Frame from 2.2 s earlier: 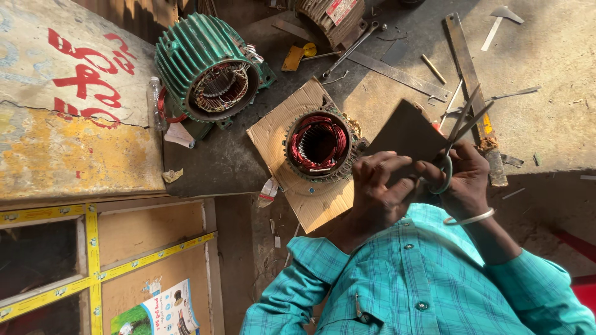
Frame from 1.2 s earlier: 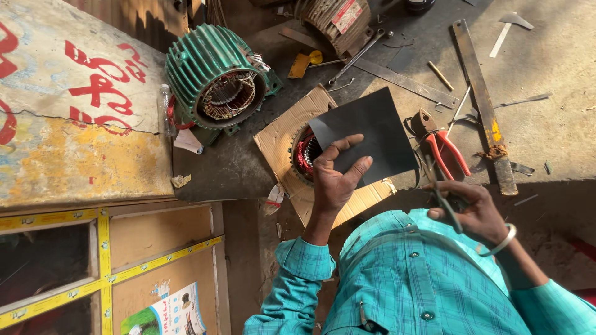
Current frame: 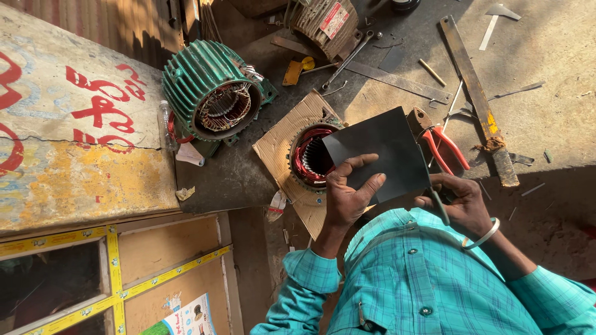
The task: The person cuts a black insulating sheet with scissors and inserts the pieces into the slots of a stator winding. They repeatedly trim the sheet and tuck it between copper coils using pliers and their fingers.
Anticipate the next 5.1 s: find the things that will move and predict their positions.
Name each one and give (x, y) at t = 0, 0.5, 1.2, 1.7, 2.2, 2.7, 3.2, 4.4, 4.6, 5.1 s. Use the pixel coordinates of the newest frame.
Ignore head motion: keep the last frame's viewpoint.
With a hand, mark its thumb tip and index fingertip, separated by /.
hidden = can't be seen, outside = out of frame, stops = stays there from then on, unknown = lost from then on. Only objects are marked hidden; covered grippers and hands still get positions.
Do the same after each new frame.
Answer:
green-handled scissors: (432, 188) (434, 185) (436, 183) (442, 174) (445, 161) (460, 164) (421, 161) (423, 192) stops
large black insulating sheet: (380, 156) (384, 162) (390, 170) (404, 179) (411, 185) (405, 176) (379, 167) (395, 126) stops
left hand: (381, 176)/(374, 158) (388, 184)/(381, 166) (393, 193)/(385, 168) (403, 203)/(398, 176) (410, 205)/(406, 179) (404, 197)/(396, 173) (409, 185)/(390, 165) (385, 162)/(381, 157) stops
right hand: (420, 205)/(419, 187) (425, 205)/(421, 189) (432, 209)/(427, 187) (435, 203)/(431, 179) (438, 194)/(435, 171) (452, 180)/(447, 161) (442, 184)/(445, 169) (423, 218)/(417, 196) (421, 219)/(416, 196) (420, 210)/(416, 194)

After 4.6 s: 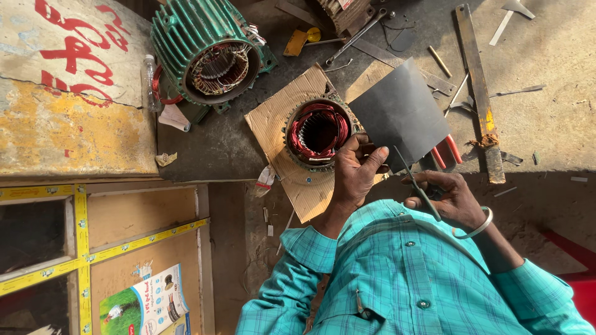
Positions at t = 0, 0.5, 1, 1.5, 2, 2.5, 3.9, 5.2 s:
green-handled scissors: (414, 182) (414, 179) (417, 178) (415, 174) (415, 173) (415, 171) (429, 151) (469, 109)
large black insulating sheet: (399, 114) (402, 111) (413, 119) (418, 124) (422, 127) (414, 127) (427, 131) (431, 155)
small black insulating strip: hidden hidden hidden hidden hidden hidden (396, 138) (325, 183)
left hand: (385, 149)/(381, 144) (385, 148)/(381, 140) (395, 156)/(390, 147) (394, 144)/(390, 142) (397, 150)/(392, 146) (396, 148)/(393, 145) (402, 126)/(392, 111) (320, 176)/(312, 170)
right hand: (410, 209)/(408, 186) (410, 200)/(408, 184) (408, 201)/(426, 194) (406, 198)/(414, 178) (407, 198)/(410, 179) (404, 195)/(408, 180) (419, 170)/(418, 156) (464, 132)/(476, 127)

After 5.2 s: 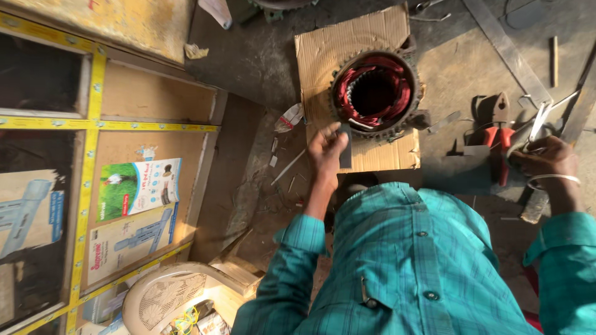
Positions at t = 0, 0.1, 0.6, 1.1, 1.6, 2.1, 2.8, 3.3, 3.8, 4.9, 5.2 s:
green-handled scissors: (535, 132) (527, 135) (536, 119) stops
small black insulating strip: (346, 147) (336, 131) (339, 113) (344, 107) (331, 110) (341, 125) hidden hidden (353, 76) hidden hidden
left hand: (344, 138)/(339, 129) (335, 118)/(333, 113) (338, 93)/(334, 94) (342, 95)/(338, 93) (322, 102)/(318, 95) (340, 124)/(339, 119) (350, 85)/(346, 84) (353, 85)/(349, 82) (353, 84)/(347, 88) (342, 104)/(338, 108) (347, 101)/(335, 114)
right hand: (511, 151)/(526, 151) (513, 152)/(522, 152) (488, 178)/(507, 176) (474, 161)/(501, 138) (529, 149)/(546, 132) (402, 113)/(401, 96) (386, 94)/(390, 92) (370, 105)/(374, 99) (366, 106)/(372, 102) (362, 111)/(367, 105) (360, 111)/(368, 106)

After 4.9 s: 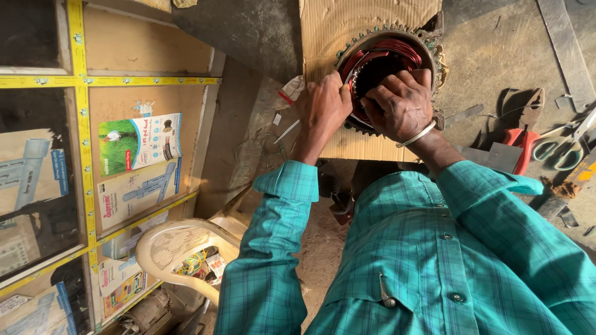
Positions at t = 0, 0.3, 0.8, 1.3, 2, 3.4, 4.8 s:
left hand: (345, 84)/(341, 89) (351, 82)/(336, 98) (331, 23)/(312, 7) (343, 11)/outside (329, 44)/(327, 45) (312, 51)/(315, 62) (346, 104)/(343, 105)
right hand: (364, 103)/(371, 97) (362, 102)/(372, 98) (361, 103)/(366, 96) (361, 103)/(365, 98) (499, 163)/(512, 157) (468, 168)/(466, 168) (451, 218)/(454, 216)

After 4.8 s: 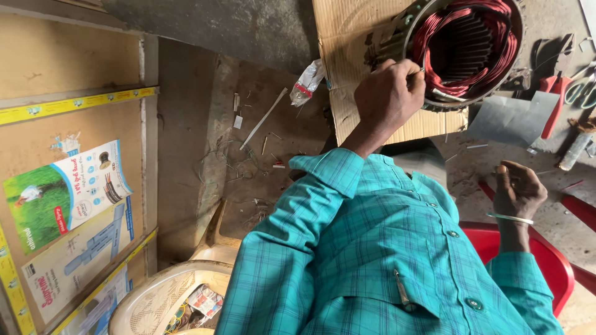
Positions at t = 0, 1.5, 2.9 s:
left hand: (421, 72)/(414, 76) (462, 40)/(447, 47) (469, 26)/(455, 39)
right hand: (501, 170)/(503, 167) (449, 89)/(449, 69) (447, 91)/(451, 83)

